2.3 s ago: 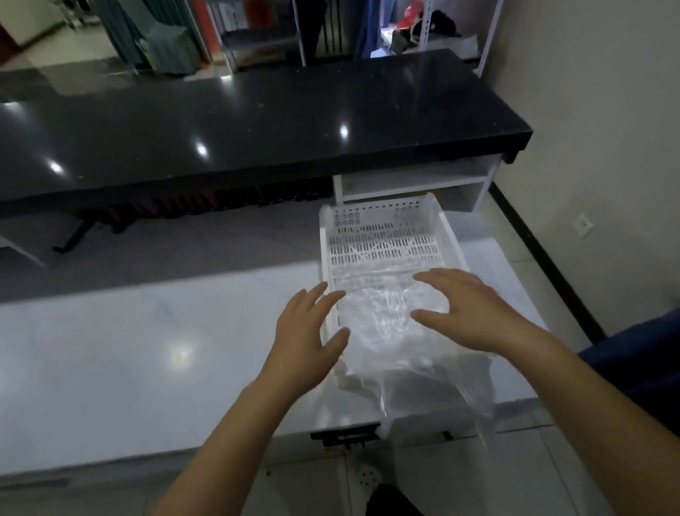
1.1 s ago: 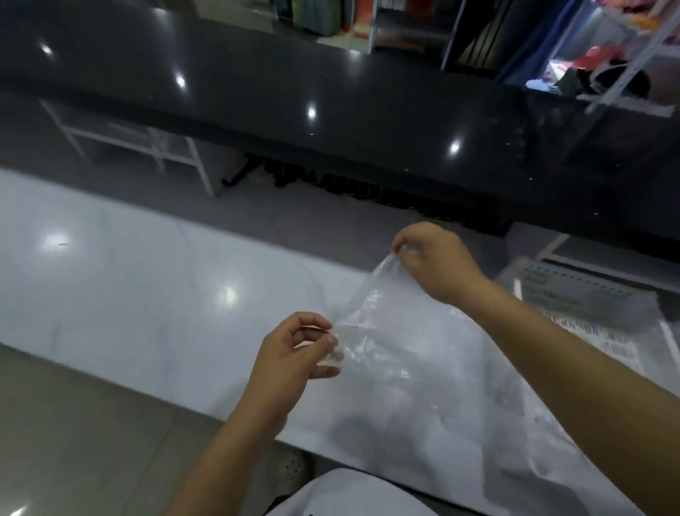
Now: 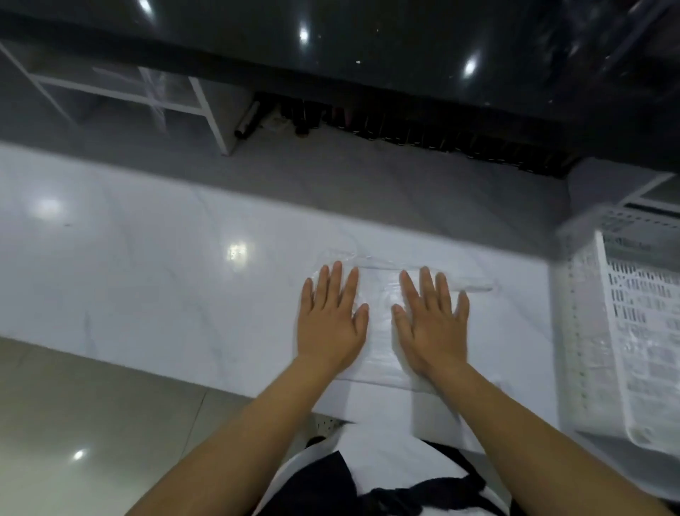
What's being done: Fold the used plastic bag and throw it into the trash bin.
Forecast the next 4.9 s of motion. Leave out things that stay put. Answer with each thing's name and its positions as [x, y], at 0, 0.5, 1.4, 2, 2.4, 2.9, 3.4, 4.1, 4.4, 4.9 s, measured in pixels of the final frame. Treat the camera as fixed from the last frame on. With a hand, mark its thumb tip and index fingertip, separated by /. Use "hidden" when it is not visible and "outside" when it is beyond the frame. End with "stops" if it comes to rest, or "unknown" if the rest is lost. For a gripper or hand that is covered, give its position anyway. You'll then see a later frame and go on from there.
clear plastic bag: [380, 322] [377, 322] [387, 326] [442, 336] [442, 336] [442, 336] [442, 336] [442, 336] hidden hidden
clear plastic bag: [653, 388] [653, 388] [653, 388] [653, 388] [653, 388] [662, 392] [663, 395] [652, 379] [440, 337] [376, 326]
left hand: [361, 304]/[349, 269] [356, 285]/[350, 244] [363, 303]/[359, 269] [422, 326]/[392, 279] outside [654, 350]/[671, 322] [659, 356]/[652, 347] [589, 353]/[606, 296] [370, 336]/[374, 322] [323, 338]/[332, 326]
right hand: [402, 305]/[411, 273] [371, 296]/[387, 259] [398, 317]/[412, 281] [493, 345]/[511, 292] outside outside outside [665, 293]/outside [485, 274]/[486, 276] [404, 253]/[403, 248]

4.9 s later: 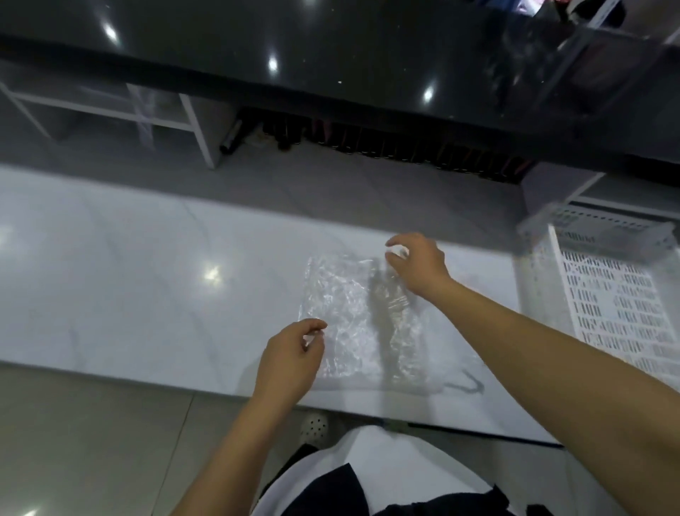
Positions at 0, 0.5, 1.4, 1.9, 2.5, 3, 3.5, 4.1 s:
clear plastic bag: [367, 321] [377, 320] [383, 316] [372, 307] [372, 319] [380, 336] [373, 334] [378, 339]
left hand: [319, 333]/[327, 322] [367, 306]/[368, 270] [345, 295]/[325, 262] [350, 279]/[346, 242] [355, 271]/[369, 256] [346, 353]/[375, 333] [364, 329]/[369, 297] [352, 341]/[345, 301]
right hand: [388, 251]/[386, 247] [381, 305]/[388, 277] [426, 287]/[438, 262] [365, 334]/[374, 297] [349, 357]/[363, 317] [404, 366]/[396, 350] [373, 333]/[387, 302] [406, 325]/[420, 297]

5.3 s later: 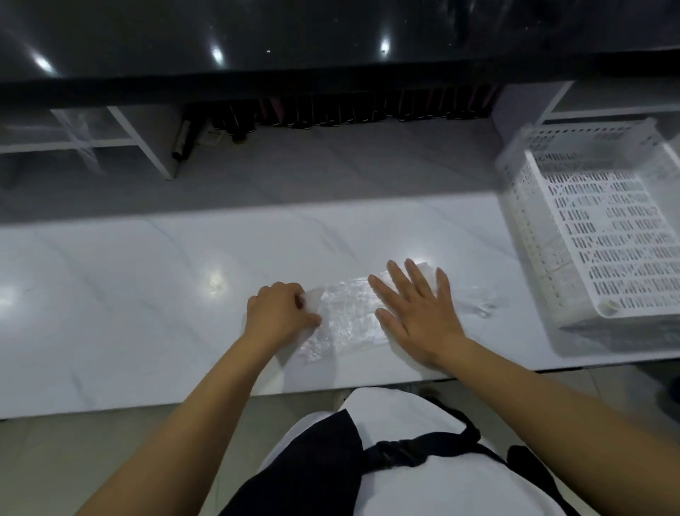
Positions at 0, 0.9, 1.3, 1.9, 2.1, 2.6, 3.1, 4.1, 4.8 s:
clear plastic bag: [361, 314] [406, 303] [452, 304] [436, 304] [431, 305] [434, 305] [514, 336] outside outside
left hand: [320, 315]/[300, 309] [394, 298]/[396, 296] [448, 306]/[439, 301] [424, 309]/[401, 271] [407, 300]/[377, 261] [412, 303]/[415, 271] [496, 321]/[530, 307] outside outside
right hand: [383, 307]/[376, 274] [414, 340]/[396, 305] [462, 321]/[461, 274] [456, 327]/[453, 293] [457, 327]/[454, 291] [461, 328]/[456, 296] [504, 357]/[510, 312] outside outside

